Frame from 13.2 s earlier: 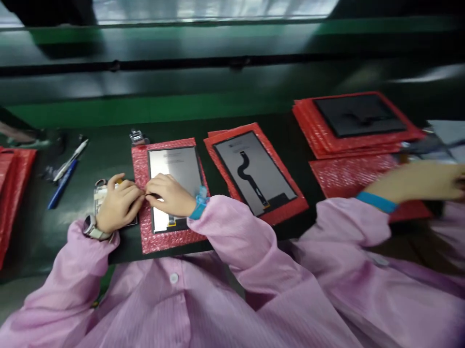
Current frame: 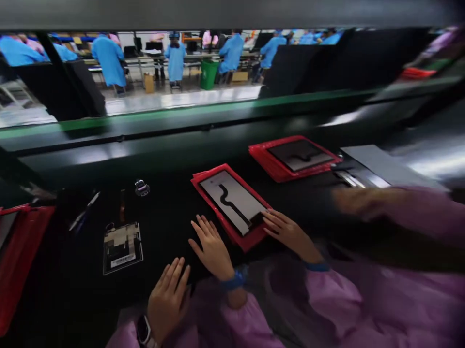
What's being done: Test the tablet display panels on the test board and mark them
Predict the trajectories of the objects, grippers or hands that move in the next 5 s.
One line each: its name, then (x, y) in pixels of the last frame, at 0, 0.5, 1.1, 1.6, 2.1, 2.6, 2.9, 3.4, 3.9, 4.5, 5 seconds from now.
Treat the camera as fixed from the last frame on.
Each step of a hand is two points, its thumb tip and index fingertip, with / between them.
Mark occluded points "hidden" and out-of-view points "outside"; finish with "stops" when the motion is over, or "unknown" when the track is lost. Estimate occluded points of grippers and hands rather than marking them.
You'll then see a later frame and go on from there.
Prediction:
tablet display panel with black ribbon cable: hidden hidden (231, 200) (208, 242) (197, 248) (196, 245) (189, 228) (183, 221) stops
red bubble-wrap sleeve: hidden hidden (231, 202) (209, 242) (198, 244) (197, 243) (193, 236) (187, 228) stops
blue pen: (80, 220) (80, 220) (80, 220) (80, 220) (80, 220) (80, 220) (80, 220) (80, 220) (86, 220) (146, 208) (191, 214)
left hand: (185, 285)/(190, 267) (185, 265)/(189, 256) (186, 268)/(190, 257) (177, 283)/(184, 266) (201, 290)/(182, 258) (204, 298)/(178, 255) (195, 279)/(170, 246) (128, 226)/(130, 224) (82, 232)/(81, 235) (139, 216)/(139, 214) (180, 225)/(180, 235)
right hand: (207, 234)/(202, 228) (195, 237)/(191, 224) (228, 234)/(235, 227) (298, 241)/(262, 236) (210, 265)/(215, 248) (208, 243)/(211, 235) (199, 228)/(204, 221) (196, 197)/(199, 203) (194, 194)/(194, 199) (171, 213)/(165, 209) (171, 217)/(164, 226)

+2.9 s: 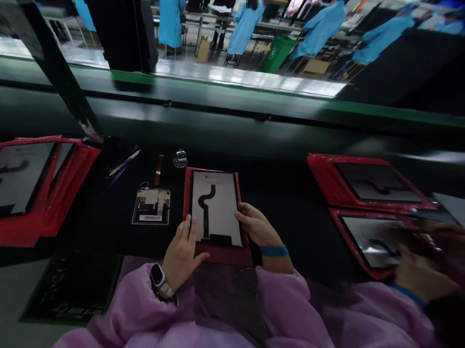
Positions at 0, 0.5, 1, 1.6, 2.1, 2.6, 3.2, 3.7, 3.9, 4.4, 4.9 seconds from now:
tablet display panel with black ribbon cable: (216, 208) (210, 199) stops
red bubble-wrap sleeve: (217, 217) (212, 208) stops
blue pen: (115, 179) (115, 179) (125, 167) (186, 174) (236, 196) (238, 201) (249, 221) (238, 227) (244, 225) (247, 227) (240, 253)
left hand: (208, 254)/(196, 217) (162, 186)/(162, 185) (118, 177)/(116, 179) (175, 180)/(175, 178) (215, 203)/(208, 211) (220, 210)/(208, 223) (205, 199)/(200, 209) (205, 203)/(202, 212) (207, 204)/(205, 213) (216, 220)/(218, 228) (229, 233)/(221, 224)
right hand: (230, 212)/(233, 207) (231, 181)/(232, 188) (231, 178)/(228, 182) (209, 188)/(201, 183) (212, 192)/(198, 198) (215, 202)/(196, 198) (222, 209)/(221, 211) (215, 215)/(221, 228) (224, 212)/(229, 225) (227, 219)/(228, 226) (217, 232)/(211, 212)

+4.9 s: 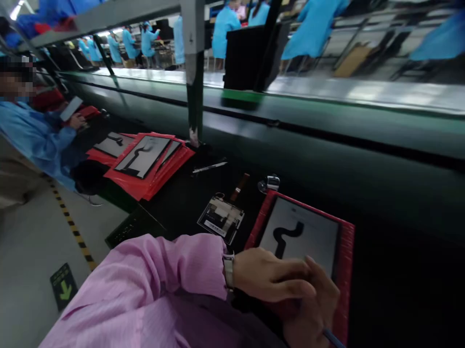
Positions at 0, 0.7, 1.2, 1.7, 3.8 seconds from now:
blue pen: (331, 337) (202, 187) (209, 182) (221, 172) (221, 172)
orange test-board flex cable: (240, 188) (240, 188) (240, 188) (240, 188) (260, 173)
left hand: (320, 298)/(306, 278) (192, 194)/(195, 193) (204, 188)/(203, 187) (209, 175)/(208, 170) (267, 170)/(266, 160)
right hand: (298, 284)/(297, 256) (311, 226)/(313, 224) (296, 230)/(296, 222) (290, 230)/(292, 221) (338, 209)/(313, 205)

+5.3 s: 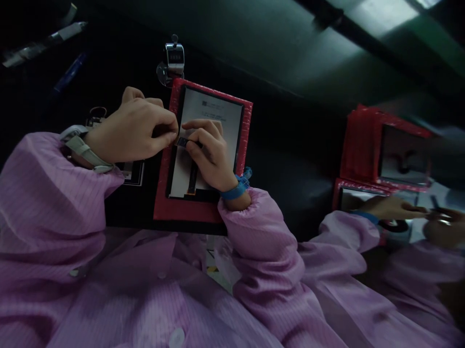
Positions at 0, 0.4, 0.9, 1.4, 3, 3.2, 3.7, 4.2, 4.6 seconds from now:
tablet display panel with black ribbon cable: (206, 145) (206, 145) (206, 145) (206, 145) (211, 147) (220, 143) (165, 132) (120, 124) (172, 107)
orange test-board flex cable: (177, 138) (178, 139) (180, 139) hidden (146, 106) (146, 106) hidden hidden hidden
left hand: (175, 137)/(168, 144) (177, 138)/(169, 142) (182, 141)/(173, 145) (172, 119)/(167, 116) (183, 187)/(174, 160) (180, 188)/(171, 172) (172, 85)/(174, 61) (52, 76)/(80, 72) (89, 50)/(163, 70)
right hand: (187, 143)/(187, 152) (187, 144)/(186, 152) (186, 146)/(185, 152) (198, 135)/(186, 135) unknown

